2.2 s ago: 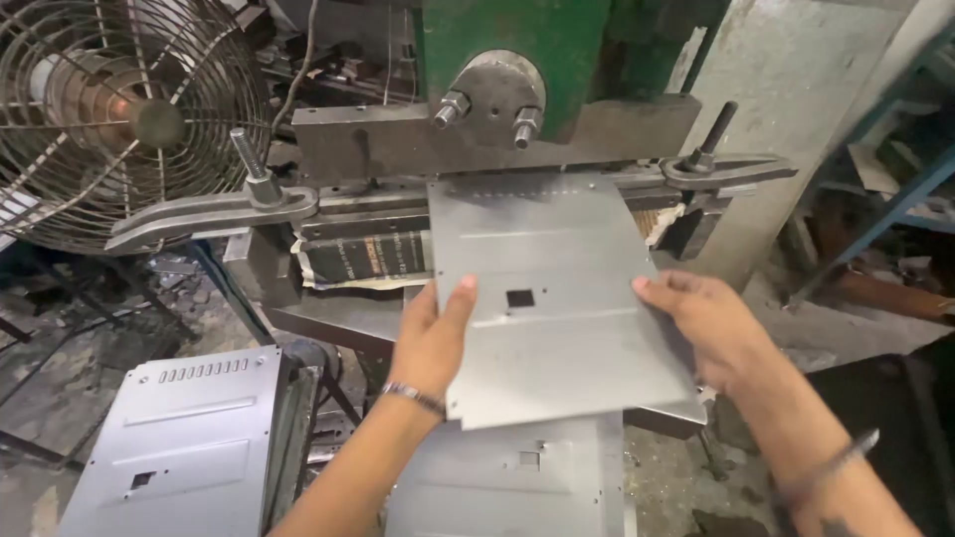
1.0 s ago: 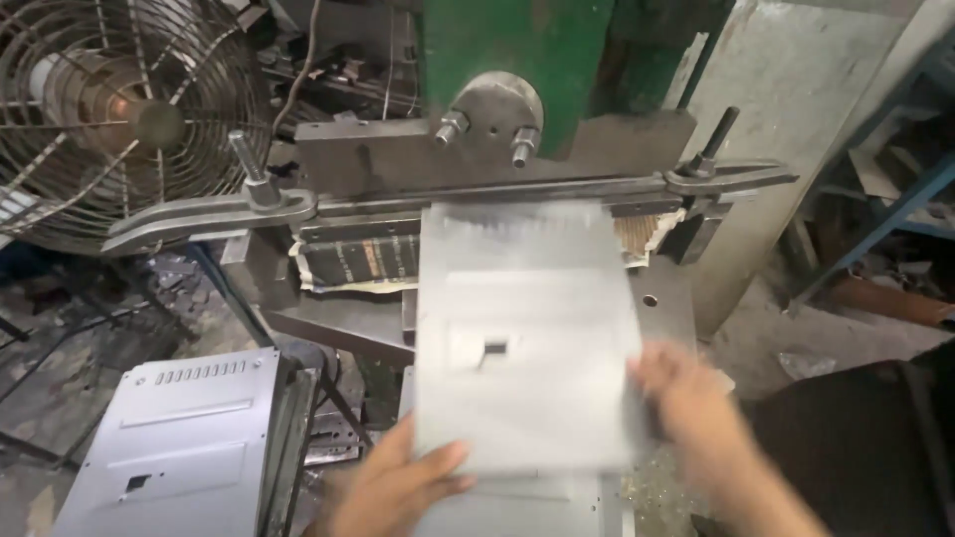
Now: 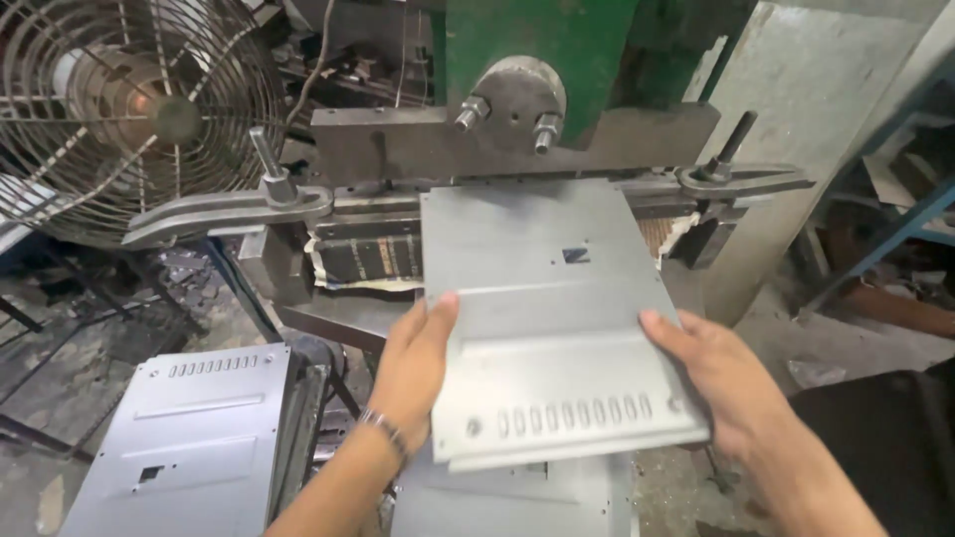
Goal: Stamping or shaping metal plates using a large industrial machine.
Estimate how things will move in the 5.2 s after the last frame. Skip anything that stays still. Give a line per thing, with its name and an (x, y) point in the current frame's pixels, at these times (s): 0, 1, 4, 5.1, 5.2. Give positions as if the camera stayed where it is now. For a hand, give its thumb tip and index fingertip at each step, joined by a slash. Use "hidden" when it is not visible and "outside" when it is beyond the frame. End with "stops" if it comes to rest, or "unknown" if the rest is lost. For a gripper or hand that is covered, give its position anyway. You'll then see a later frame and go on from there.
grey vented metal plate: (549, 316) (552, 293) (532, 477) stops
grey vented metal plate: (194, 450) (194, 450) (256, 462) (555, 300) (556, 303)
left hand: (449, 298)/(467, 302) (452, 297)/(466, 297) (157, 512)/(183, 497) (467, 313)/(487, 323) (469, 334)/(490, 327)
right hand: (647, 316)/(622, 326) (664, 277)/(649, 293) (633, 429)/(611, 415) (644, 285)/(636, 293) (649, 288)/(639, 301)

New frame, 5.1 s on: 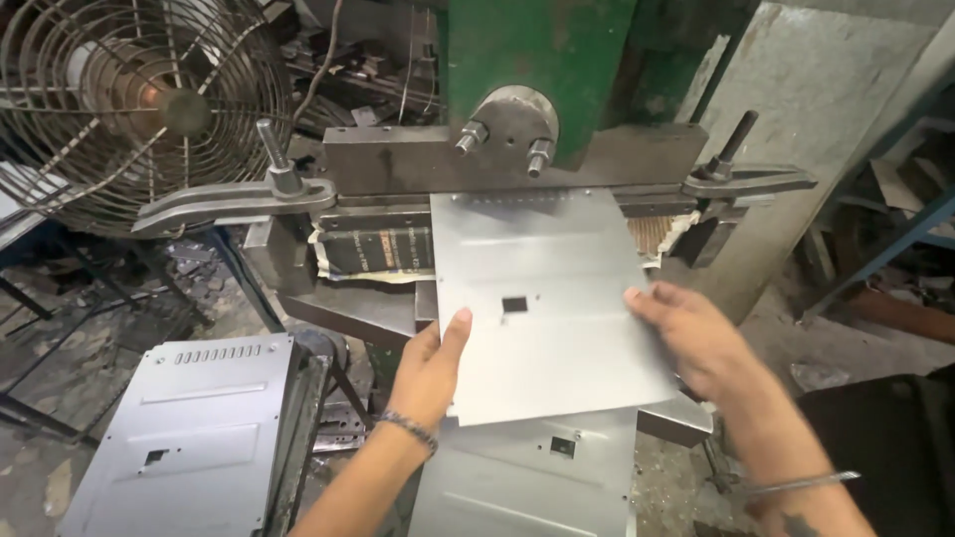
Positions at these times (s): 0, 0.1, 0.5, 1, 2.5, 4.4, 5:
grey vented metal plate: (545, 303) (543, 307) (410, 371) (488, 393) (520, 391) (525, 463) (525, 463)
grey vented metal plate: (198, 439) (198, 439) (198, 439) (198, 439) (198, 439) (239, 434) (551, 303)
left hand: (463, 314)/(483, 323) (463, 334)/(484, 328) (286, 323)/(312, 313) (441, 301)/(356, 244) (421, 389)/(401, 351) (180, 491)/(188, 476) (483, 307)/(494, 308)
right hand: (637, 290)/(630, 297) (642, 293)/(633, 305) (576, 464)/(634, 414) (593, 383)/(581, 384) (651, 394)/(652, 397) (567, 431)/(559, 412) (631, 292)/(628, 306)

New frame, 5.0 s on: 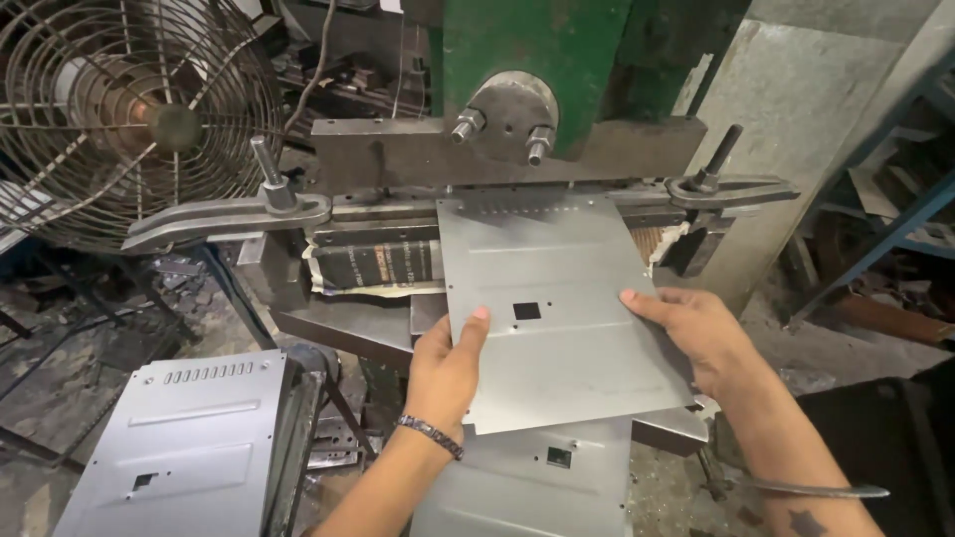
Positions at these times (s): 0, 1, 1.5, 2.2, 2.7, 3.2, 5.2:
grey vented metal plate: (555, 307) (539, 311) (438, 401) (541, 300) (534, 302) (538, 325) (519, 464)
left hand: (478, 312)/(489, 314) (462, 401)/(470, 369) (417, 300)/(408, 299) (461, 286)/(429, 284) (456, 287)/(447, 280) (447, 343)/(442, 315) outside/(190, 524)
right hand: (626, 296)/(624, 310) (632, 324)/(625, 333) (549, 440)/(573, 402) (627, 269)/(614, 278) (625, 269)/(618, 274) (637, 329)/(625, 335) (561, 442)/(554, 433)

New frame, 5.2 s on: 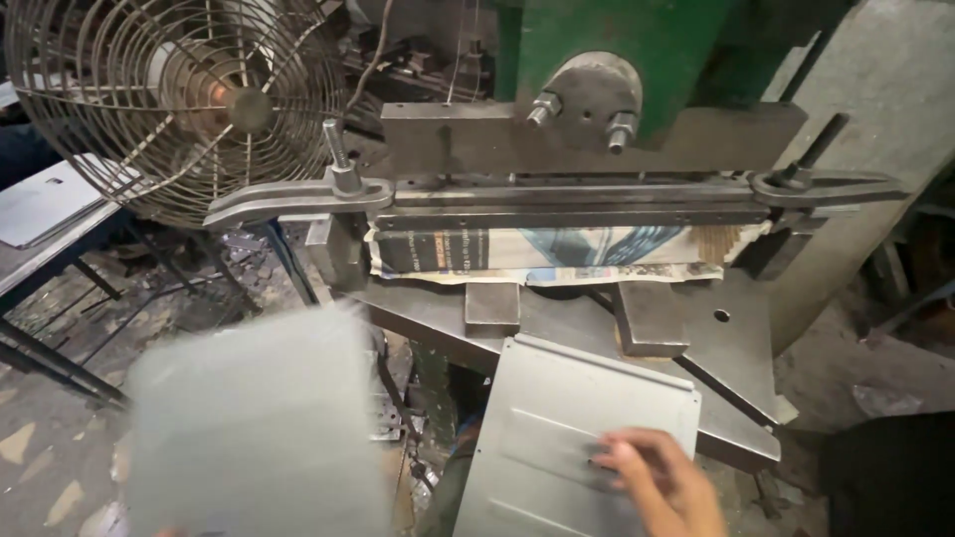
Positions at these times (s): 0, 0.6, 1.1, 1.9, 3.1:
grey vented metal plate: (254, 440) (615, 312) (626, 312) (473, 375) (621, 298)
left hand: (239, 509)/(259, 491) (518, 310)/(528, 311) (519, 309)/(533, 309) (349, 313)/(361, 300) (527, 311)/(529, 296)
right hand: (625, 452)/(615, 440) (688, 306)/(682, 311) (690, 306)/(681, 311) (670, 441)/(760, 388) (689, 295)/(681, 302)

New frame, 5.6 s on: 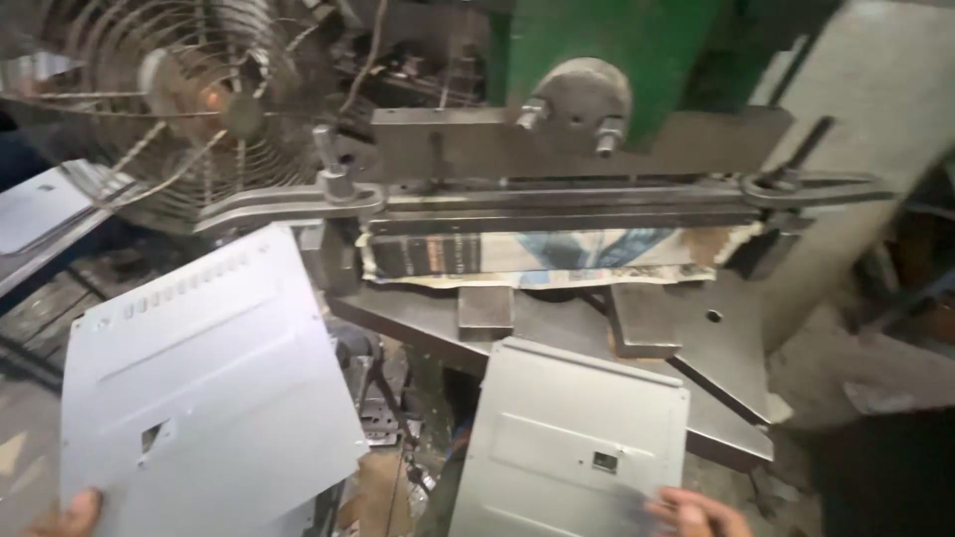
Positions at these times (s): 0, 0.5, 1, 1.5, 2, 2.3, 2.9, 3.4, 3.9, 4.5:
grey vented metal plate: hidden (594, 326) (626, 289) (633, 292) (634, 297) (616, 297) (548, 423) (605, 287) (603, 283) (618, 286)
right hand: (683, 526)/(669, 497) (670, 320)/(648, 336) (679, 282)/(669, 294) (674, 278)/(666, 293) (678, 279)/(670, 292) (683, 325)/(675, 332) (588, 464)/(592, 429) (656, 274)/(645, 293) (657, 270)/(657, 284) (656, 266)/(659, 278)

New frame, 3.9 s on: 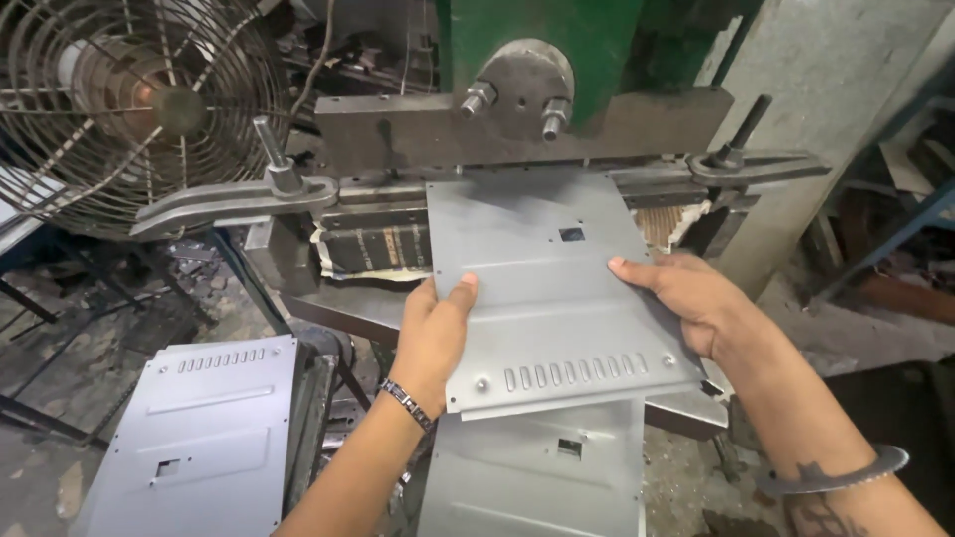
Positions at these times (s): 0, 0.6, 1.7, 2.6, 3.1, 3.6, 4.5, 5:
grey vented metal plate: (549, 288) (552, 288) (528, 452) (532, 470) (543, 470) (537, 466) (544, 467) (505, 453)
grey vented metal plate: (206, 440) (206, 440) (206, 440) (206, 440) (206, 440) (172, 449) (180, 411) (185, 381)
left hand: (472, 279)/(482, 274) (471, 275)/(481, 272) (457, 442)/(457, 459) (205, 365)/(207, 362) unknown
right hand: (616, 266)/(618, 279) (615, 262)/(620, 273) (602, 469)/(592, 464) (604, 496)/(608, 500) (605, 497)/(611, 492) (604, 488)/(606, 479) (607, 490)/(636, 484) (544, 404)/(511, 401)

